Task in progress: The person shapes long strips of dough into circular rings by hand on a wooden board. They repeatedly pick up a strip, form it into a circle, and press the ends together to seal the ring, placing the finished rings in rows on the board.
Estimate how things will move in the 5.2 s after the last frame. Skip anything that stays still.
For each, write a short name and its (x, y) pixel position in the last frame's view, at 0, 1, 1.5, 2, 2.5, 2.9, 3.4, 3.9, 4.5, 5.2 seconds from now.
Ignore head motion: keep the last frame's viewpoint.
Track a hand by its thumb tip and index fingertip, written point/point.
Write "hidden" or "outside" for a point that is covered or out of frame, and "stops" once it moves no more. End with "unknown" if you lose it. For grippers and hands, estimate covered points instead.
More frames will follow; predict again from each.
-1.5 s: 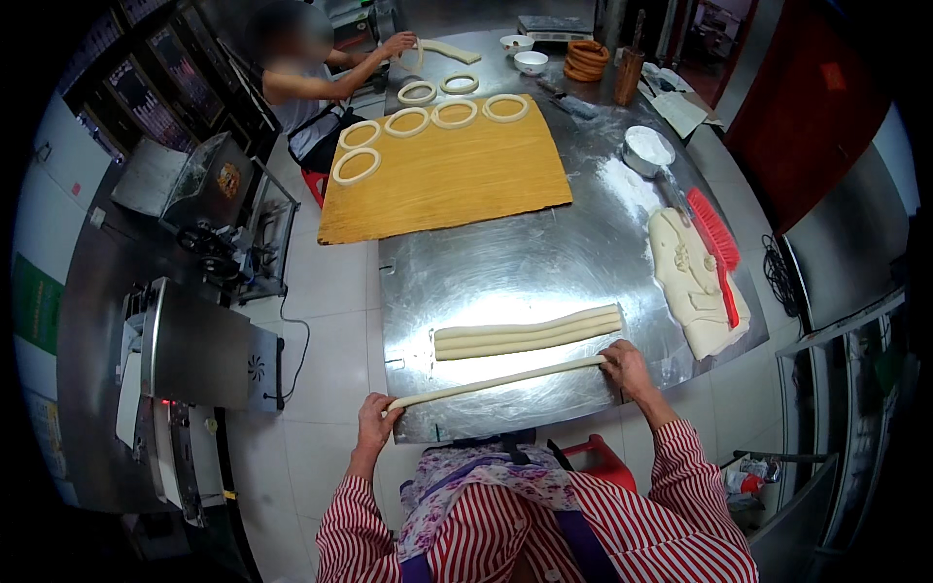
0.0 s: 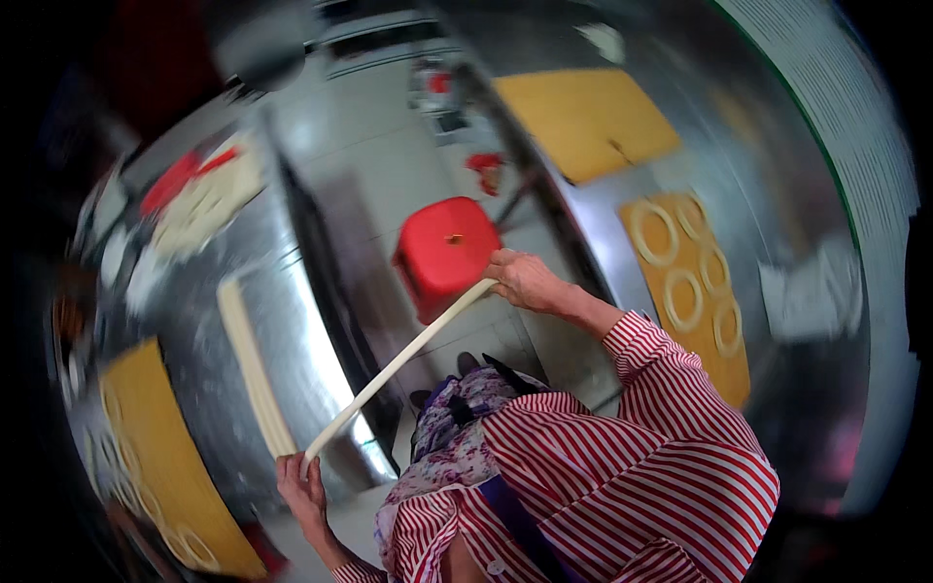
long pale dough strip: (399, 361) (556, 371) (543, 384) (541, 365) (527, 352) (523, 353) (523, 355) (519, 350) stops
left hand: (302, 454)/(295, 448) (476, 342)/(480, 323) (492, 350)/(492, 338) (483, 336)/(504, 340) (443, 362)/(460, 365) (446, 366)/(453, 366) (448, 371)/(457, 372) (445, 377)/(460, 372) (443, 365)/(455, 361) (449, 365)/(456, 358)
right hand: (487, 288)/(483, 280) (519, 432)/(529, 438) (510, 420)/(517, 431) (494, 417)/(509, 409) (452, 387)/(465, 379) (443, 373)/(460, 371) (443, 378)/(459, 374) (452, 390)/(464, 380) (450, 382)/(460, 380) (455, 376)/(462, 376)

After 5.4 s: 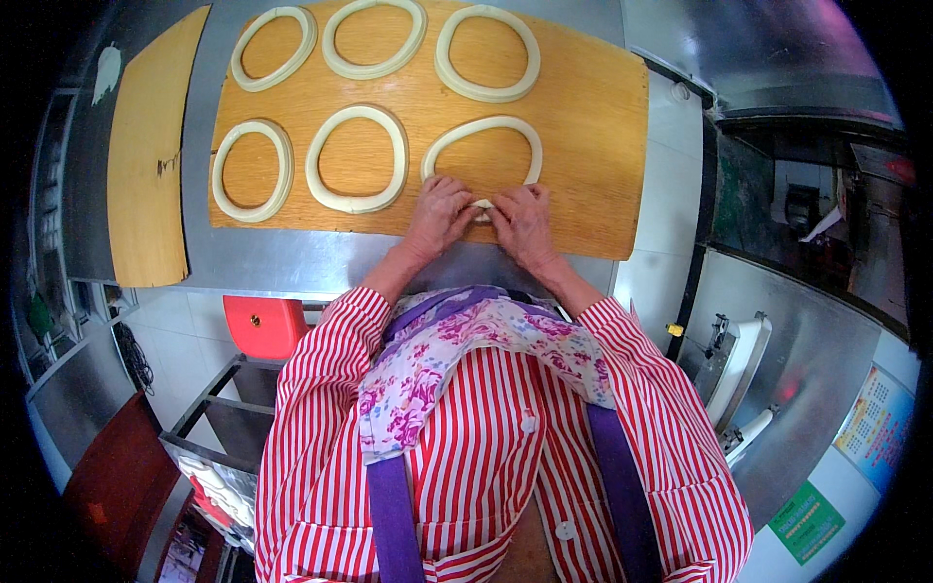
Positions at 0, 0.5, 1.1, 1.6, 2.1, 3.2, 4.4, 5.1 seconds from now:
long pale dough strip: (488, 122) (487, 123) (487, 124) (487, 125) (487, 125) (607, 172) (472, 132) (478, 131)
left hand: (475, 211)/(470, 201) (465, 220)/(475, 194) (468, 220)/(471, 205) (465, 219)/(470, 206) (460, 220)/(466, 202) (493, 197)/(498, 189) (447, 226)/(453, 210) (456, 223)/(458, 209)
right hand: (492, 212)/(492, 202) (487, 221)/(487, 203) (492, 220)/(491, 208) (483, 222)/(484, 210) (482, 222)/(481, 205) (514, 121)/(519, 108) (474, 230)/(478, 215) (476, 223)/(476, 212)

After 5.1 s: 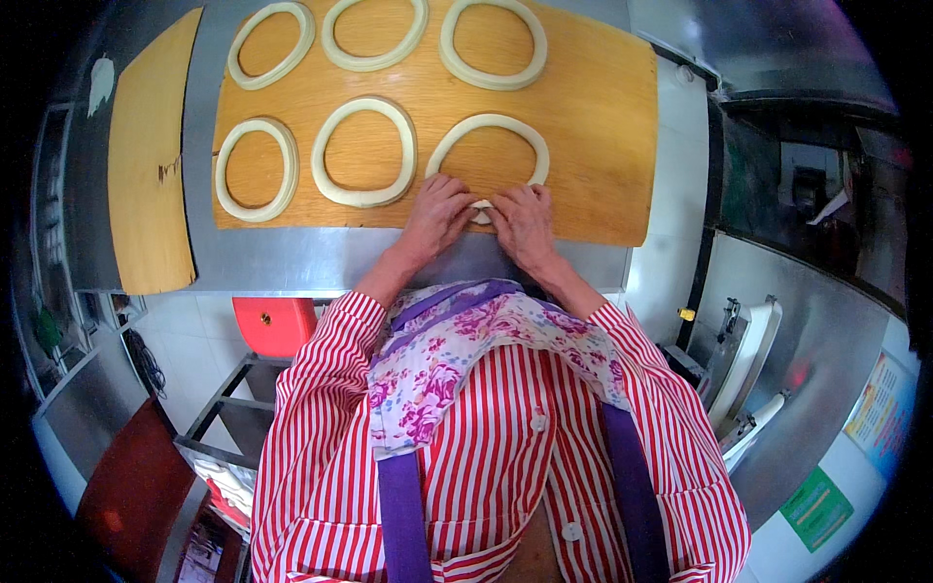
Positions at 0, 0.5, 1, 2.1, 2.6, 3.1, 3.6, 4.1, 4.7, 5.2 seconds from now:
long pale dough strip: (490, 120) (492, 122) (496, 125) (500, 123) (499, 113) (493, 118) (487, 118) (454, 124) (414, 134) (522, 33)
left hand: (471, 213)/(473, 199) (472, 216)/(478, 200) (467, 213)/(481, 186) (481, 204)/(486, 171) (458, 152)/(461, 122) (472, 233)/(485, 210) (470, 240)/(492, 212) (494, 228)/(505, 198) (458, 235)/(432, 205) (356, 401)/(330, 426)
right hand: (491, 212)/(490, 201) (491, 217)/(491, 203) (484, 216)/(487, 208) (526, 192)/(536, 170) (522, 141)/(534, 128) (506, 232)/(501, 209) (527, 217)/(517, 186) (486, 132)/(487, 106) (491, 144)/(475, 123) (335, 266)/(321, 271)

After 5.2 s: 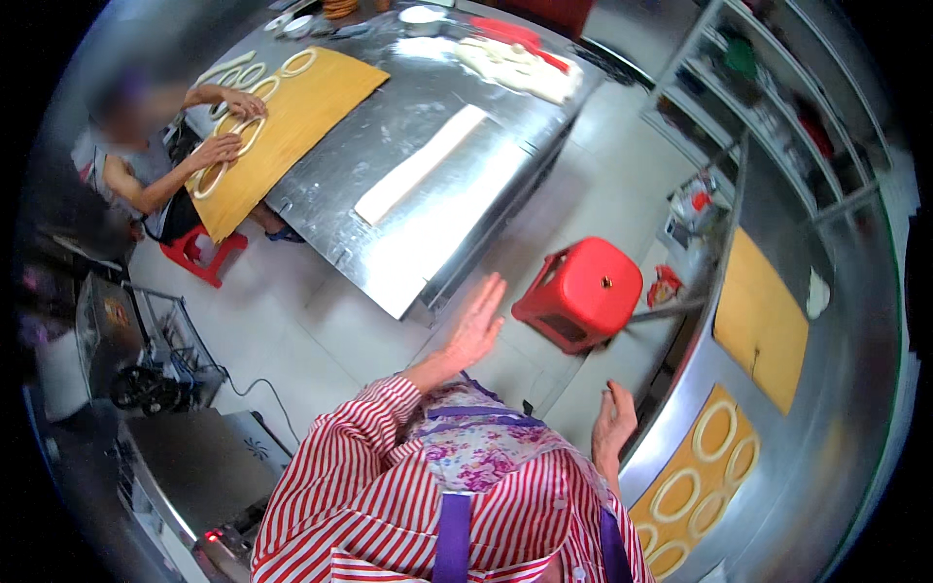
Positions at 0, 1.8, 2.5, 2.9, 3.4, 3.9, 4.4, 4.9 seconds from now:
long pale dough strip: (429, 171) (451, 161) (446, 176) (441, 197) (439, 195) (425, 201) (427, 178) (331, 130)
left hand: (500, 314)/(501, 276) (409, 220)/(404, 217) (410, 253)/(394, 241) (405, 283)/(393, 279) (388, 285)/(378, 286) (415, 240)/(403, 232) (375, 265)/(363, 262) (312, 206)/(302, 213)
right hand: (606, 392)/(609, 380) (495, 141)/(486, 141) (507, 158)/(498, 149) (502, 169)/(494, 162) (501, 160)/(497, 154) (442, 217)/(433, 210) (498, 145)/(493, 140) (396, 125)/(400, 120)

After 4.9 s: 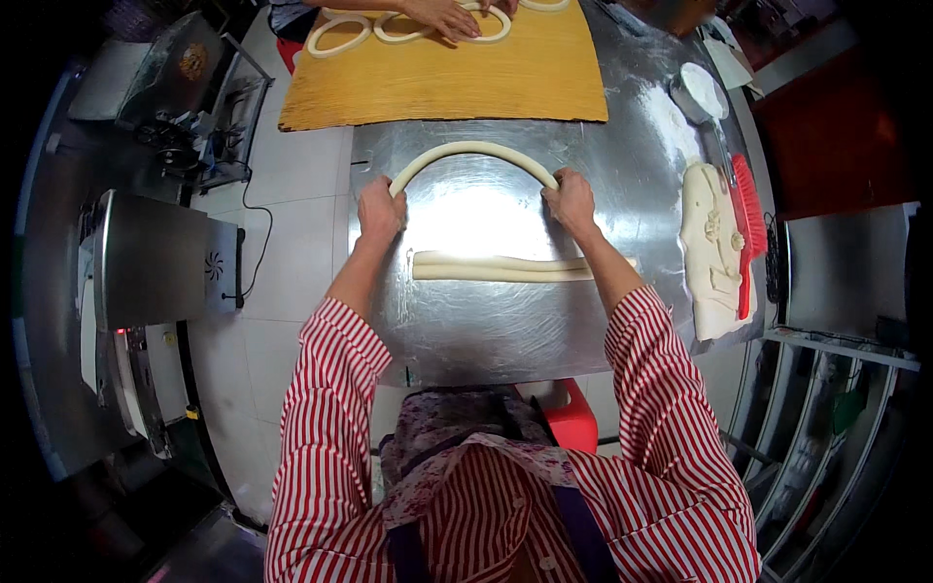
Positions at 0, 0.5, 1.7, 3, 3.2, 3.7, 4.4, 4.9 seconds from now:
left hand: (401, 193)/(389, 187) (429, 219)/(443, 207) (471, 232)/(476, 222) (478, 210)/(472, 207) (480, 211)/(475, 207) (478, 221)/(475, 212) (474, 220)/(475, 207) (469, 219)/(475, 207)
right hand: (546, 185)/(556, 181) (532, 213)/(516, 207) (509, 222)/(500, 209) (492, 212)/(495, 210) (492, 212)/(495, 211) (497, 218)/(494, 212) (487, 226)/(489, 217) (481, 224)/(486, 218)

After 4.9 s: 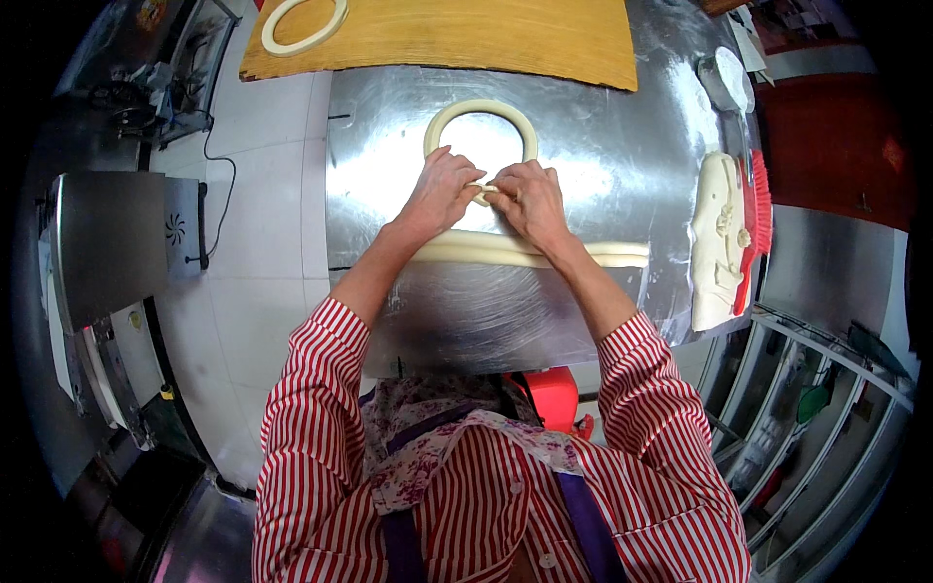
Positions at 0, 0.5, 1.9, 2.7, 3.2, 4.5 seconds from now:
long pale dough strip: (480, 105) (482, 105) (428, 109) (471, 85) stops
left hand: (476, 188)/(483, 174) (484, 191)/(485, 176) (420, 201)/(416, 185) (455, 180)/(458, 165) (457, 179)/(456, 168) (459, 186)/(460, 175)
right hand: (490, 195)/(495, 188) (528, 169)/(545, 155) (524, 148)/(531, 130) (474, 180)/(477, 176) (476, 180)/(476, 179) (474, 188)/(476, 179)

